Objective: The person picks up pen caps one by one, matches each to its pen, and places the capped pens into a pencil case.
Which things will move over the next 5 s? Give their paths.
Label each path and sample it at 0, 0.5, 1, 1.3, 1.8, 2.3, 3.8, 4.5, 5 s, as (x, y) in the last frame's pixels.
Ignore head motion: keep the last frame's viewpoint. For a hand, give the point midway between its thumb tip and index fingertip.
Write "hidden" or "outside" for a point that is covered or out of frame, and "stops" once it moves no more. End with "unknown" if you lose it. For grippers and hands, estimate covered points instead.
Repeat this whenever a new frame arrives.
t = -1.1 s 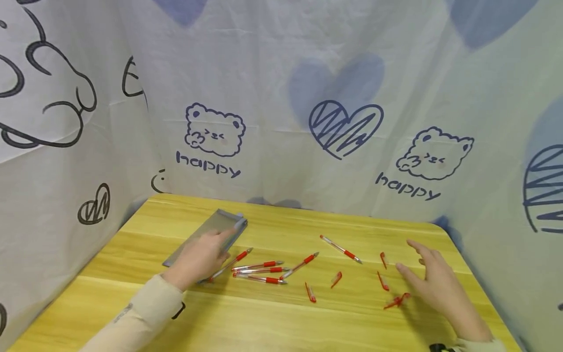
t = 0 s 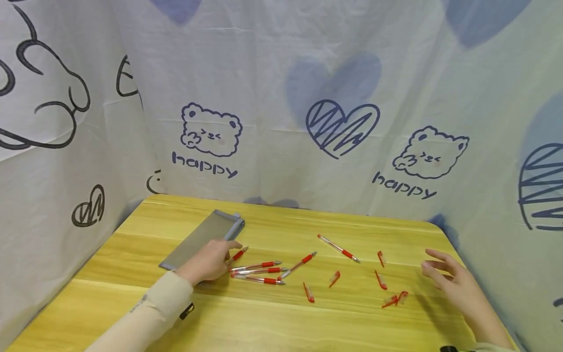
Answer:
clear pen with red grip: (230, 263) (229, 265) (228, 265) (228, 264) (228, 265) (231, 268) (235, 280) stops
left hand: (235, 252) (235, 254) (236, 254) (236, 253) (236, 253) (239, 255) (242, 268) stops
right hand: (414, 251) (419, 255) (420, 257) (422, 258) (421, 261) (412, 258) (377, 251) stops

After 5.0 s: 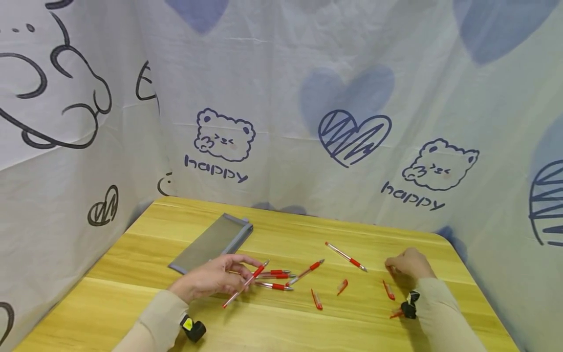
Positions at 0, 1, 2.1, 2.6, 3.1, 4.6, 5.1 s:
clear pen with red grip: (245, 285) (250, 281) (253, 281) (256, 285) (259, 287) stops
red pen cap: (391, 271) (374, 257) (351, 245) (336, 246) (322, 249) (289, 259) (282, 264)
left hand: (252, 271) (254, 268) (260, 268) (263, 271) (264, 277) stops
right hand: (386, 264) (370, 245) (352, 238) (338, 238) (326, 240) (293, 249) (286, 255)

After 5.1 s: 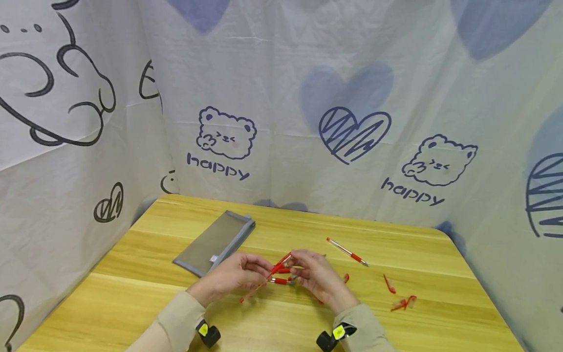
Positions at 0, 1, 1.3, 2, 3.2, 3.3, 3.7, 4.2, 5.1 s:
clear pen with red grip: (264, 281) (264, 283) (266, 285) (270, 288) (271, 287) (271, 285) (264, 271) (261, 251) (273, 241)
red pen cap: (285, 259) (283, 261) (282, 263) (283, 264) (285, 262) (285, 261) (275, 247) (270, 232) (289, 234)
left hand: (269, 271) (271, 274) (272, 278) (277, 279) (278, 274) (277, 273) (269, 259) (264, 242) (276, 239)
right hand: (289, 250) (285, 251) (284, 253) (284, 254) (284, 252) (285, 251) (298, 247) (310, 248) (344, 250)

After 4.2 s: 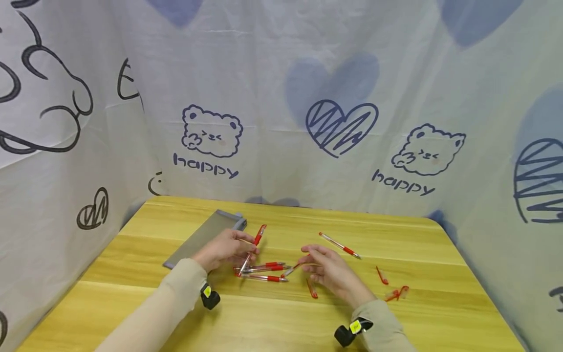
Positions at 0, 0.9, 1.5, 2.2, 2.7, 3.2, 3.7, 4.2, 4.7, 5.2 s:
clear pen with red grip: (252, 250) (264, 239) (271, 242) stops
red pen cap: (261, 231) (281, 231) (289, 240) stops
clear pen with red grip: (260, 266) (260, 266) (260, 266) (271, 250) (271, 250) (272, 254) (269, 256) (269, 257) (271, 253) (267, 258)
left hand: (255, 241) (268, 237) (270, 232) (270, 238) (271, 241) (269, 246) (266, 248) (266, 245) (270, 244) (271, 246)
right hand: (302, 245) (336, 246) (344, 246) (357, 244) (365, 244) (380, 244) (392, 248) (406, 257) (408, 266) (403, 273)

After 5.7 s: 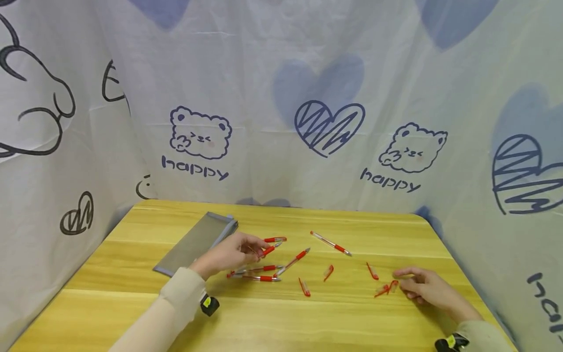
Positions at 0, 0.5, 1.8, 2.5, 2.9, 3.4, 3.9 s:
red pen cap: (392, 286) (394, 285) (388, 286) (388, 280) (382, 273) (370, 267) (351, 270)
left hand: (262, 249) (261, 253) (259, 254) (260, 259) stops
right hand: (388, 273) (386, 277) (387, 281) (389, 277) (383, 270) (370, 264) (351, 265)

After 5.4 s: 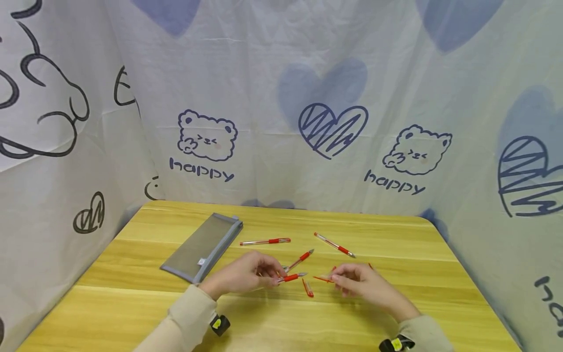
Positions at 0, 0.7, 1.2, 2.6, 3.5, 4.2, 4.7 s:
clear pen with red grip: (278, 281) (284, 285) (284, 285) (286, 280) (291, 285) (295, 291) (296, 296)
left hand: (280, 276) (286, 279) (286, 281) (285, 276) (289, 283) (295, 288) (300, 292)
right hand: (326, 273) (323, 274) (318, 276) (315, 277) (315, 270) (314, 263) (314, 265)

